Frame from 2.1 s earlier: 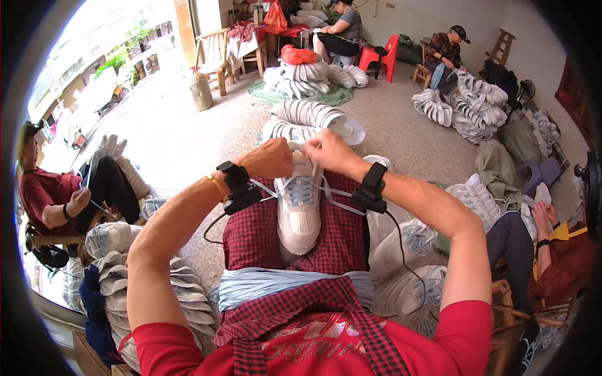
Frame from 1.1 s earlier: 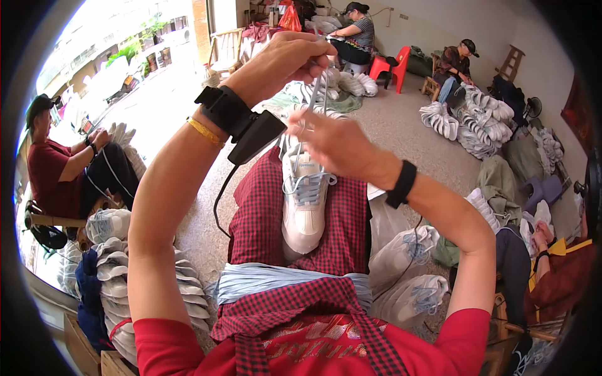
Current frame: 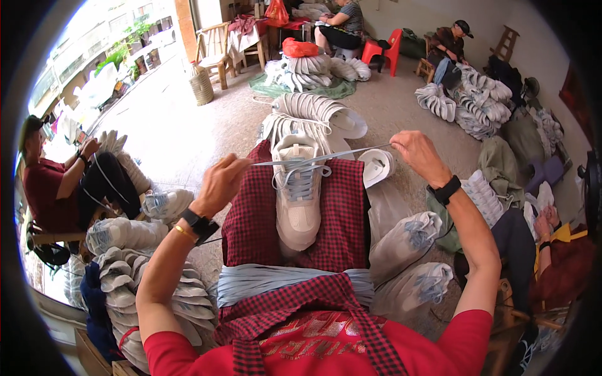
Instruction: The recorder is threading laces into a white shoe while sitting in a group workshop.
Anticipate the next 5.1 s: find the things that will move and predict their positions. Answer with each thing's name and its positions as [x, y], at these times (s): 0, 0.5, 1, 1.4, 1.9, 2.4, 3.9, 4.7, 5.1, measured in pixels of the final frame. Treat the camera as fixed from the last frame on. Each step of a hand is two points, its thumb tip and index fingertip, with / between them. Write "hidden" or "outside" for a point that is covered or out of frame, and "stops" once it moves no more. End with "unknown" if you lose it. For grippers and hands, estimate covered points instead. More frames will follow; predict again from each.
white sneaker upper with blue stripes: [298, 196] [298, 196] [298, 196] [300, 196] [299, 197] [298, 194] [298, 200] [299, 193] [319, 176]
light blue shoelace: [299, 172] [298, 173] [299, 179] [300, 183] [300, 185] [298, 175] [294, 180] [300, 177] [334, 158]
left hand: [243, 170]/[248, 165] [202, 168]/[204, 163] [294, 152]/[299, 152] [301, 160]/[306, 158] [298, 160]/[301, 160] [252, 159]/[254, 153] [279, 164]/[276, 166] [244, 176]/[248, 165] [268, 166]/[271, 164]
right hand: [395, 143]/[395, 139] [341, 148]/[340, 148] [317, 161]/[319, 158] [317, 161]/[318, 158] [317, 164]/[318, 158] [344, 150]/[332, 144] [292, 159]/[287, 148] [291, 152]/[290, 146] [334, 128]/[331, 137]

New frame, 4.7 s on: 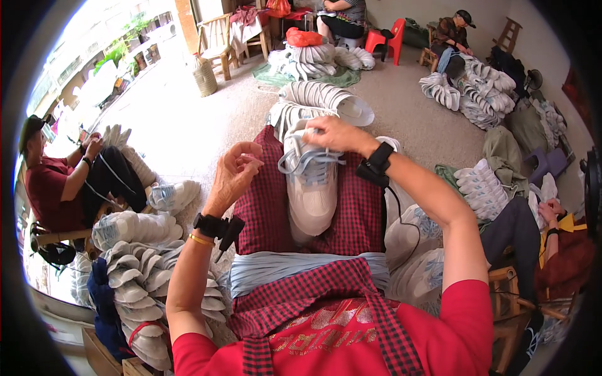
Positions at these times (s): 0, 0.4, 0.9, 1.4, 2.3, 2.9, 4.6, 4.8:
white sneaker upper with blue stripes: [311, 179] [332, 161] [314, 181] [341, 164] [402, 149] [397, 159] [424, 219] [424, 219]
light blue shoelace: [311, 164] [348, 143] [326, 167] [370, 145] [437, 146] [430, 153] hidden hidden
white sneaker upper with blue stripes: hidden hidden [289, 219] [295, 202] [310, 193] [190, 154] [310, 181] [308, 182]
left hand: [256, 162]/[260, 151] [279, 152]/[282, 151] [280, 161]/[286, 160] [290, 150]/[285, 172] [303, 162]/[296, 166] [161, 152]/[177, 140] [295, 136]/[287, 131] [291, 139]/[285, 131]
right hand: [303, 139]/[301, 133] [346, 115]/[342, 123] [318, 154]/[318, 137] [364, 128]/[356, 119] [438, 138]/[421, 127] [430, 143]/[421, 135] [337, 179]/[329, 148] [332, 224]/[328, 221]

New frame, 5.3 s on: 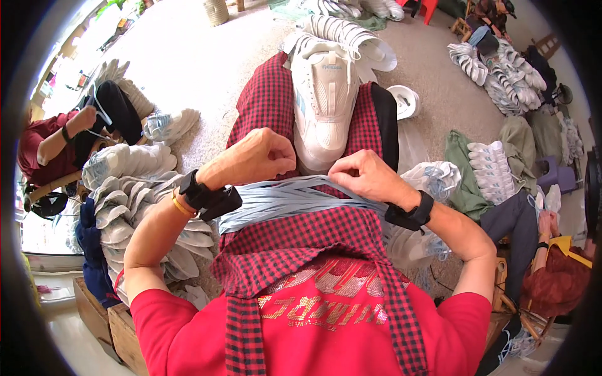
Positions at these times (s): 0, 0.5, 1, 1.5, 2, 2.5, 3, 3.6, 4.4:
light blue shoelace: [315, 178] [311, 175] [347, 70] [347, 58] [344, 123] [341, 140] [349, 109] [350, 104] [325, 105]
left hand: [289, 166]/[289, 165] [288, 165]/[290, 163] [263, 75]/[260, 106] [168, 25]/[169, 55] [365, 136]/[360, 135] [343, 141]/[328, 143] [316, 94]/[306, 87] [317, 92]/[306, 84] [318, 106]/[316, 99]
right hand: [335, 178]/[332, 177] [331, 179]/[328, 176] [440, 72]/[428, 85] [491, 126]/[486, 132] [353, 118]/[335, 106] [350, 140]/[338, 139] [341, 108]/[344, 106] [345, 108]/[347, 106] [340, 108]/[341, 106]

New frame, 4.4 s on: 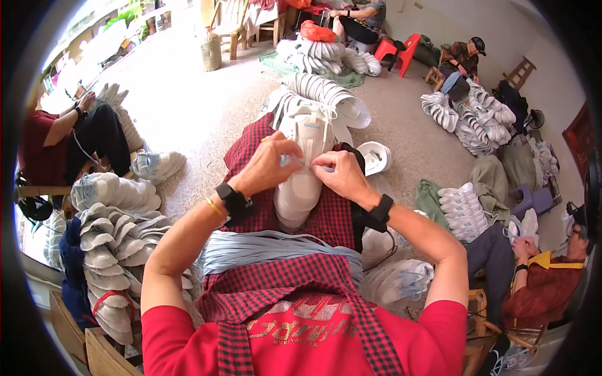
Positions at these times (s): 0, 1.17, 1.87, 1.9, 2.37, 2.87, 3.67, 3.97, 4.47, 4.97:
light blue shoelace: [303, 164] [304, 164] [306, 162] [307, 162] [319, 179] [391, 219] [307, 170] [306, 165] [304, 166] [301, 167]
left hand: [297, 165]/[295, 158] [200, 115]/[204, 111] [182, 147]/[186, 145] [166, 144]/[171, 142] [33, 168]/[34, 164] unknown
right hand: [316, 167]/[317, 165] [366, 163]/[359, 149] [392, 174]/[394, 175] [405, 174]/[407, 175] [535, 221]/[538, 213] [552, 234]/[554, 228] [326, 169]/[328, 169] [323, 164]/[328, 165] [318, 171]/[322, 171] [313, 168]/[318, 166]

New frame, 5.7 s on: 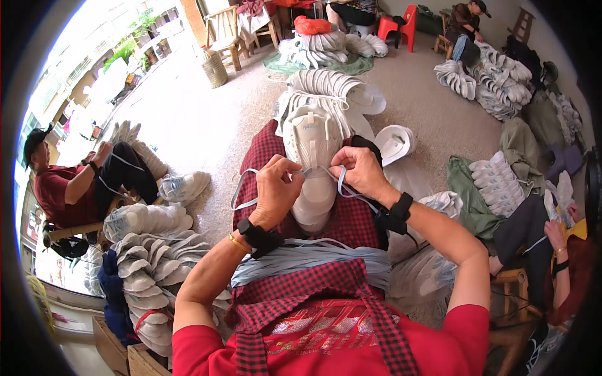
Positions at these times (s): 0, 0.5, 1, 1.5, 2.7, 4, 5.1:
left hand: [298, 175]/[300, 171] [292, 172]/[304, 157] [293, 173]/[305, 160] [292, 170]/[300, 162] [288, 172]/[296, 167] [289, 174]/[292, 172] [312, 122]/[314, 133]
right hand: [331, 171]/[334, 167] [335, 167]/[328, 151] [332, 171]/[332, 166] [339, 157]/[325, 145] [336, 177]/[330, 167] [315, 153]/[301, 147] [327, 126]/[325, 113]

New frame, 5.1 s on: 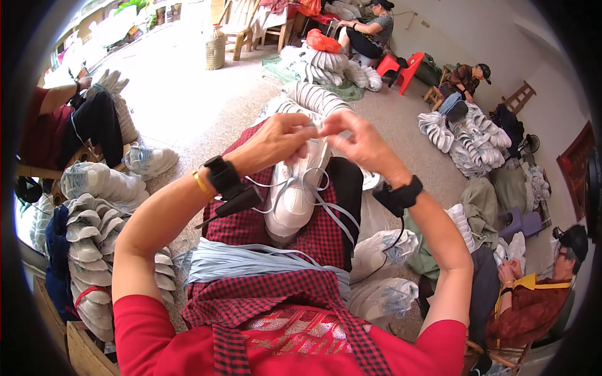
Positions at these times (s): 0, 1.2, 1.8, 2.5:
left hand: [314, 137]/[311, 147] [303, 147]/[302, 155] stops
right hand: [325, 144]/[327, 132] [322, 193]/[320, 182] [326, 181]/[324, 177] [321, 169]/[323, 167]

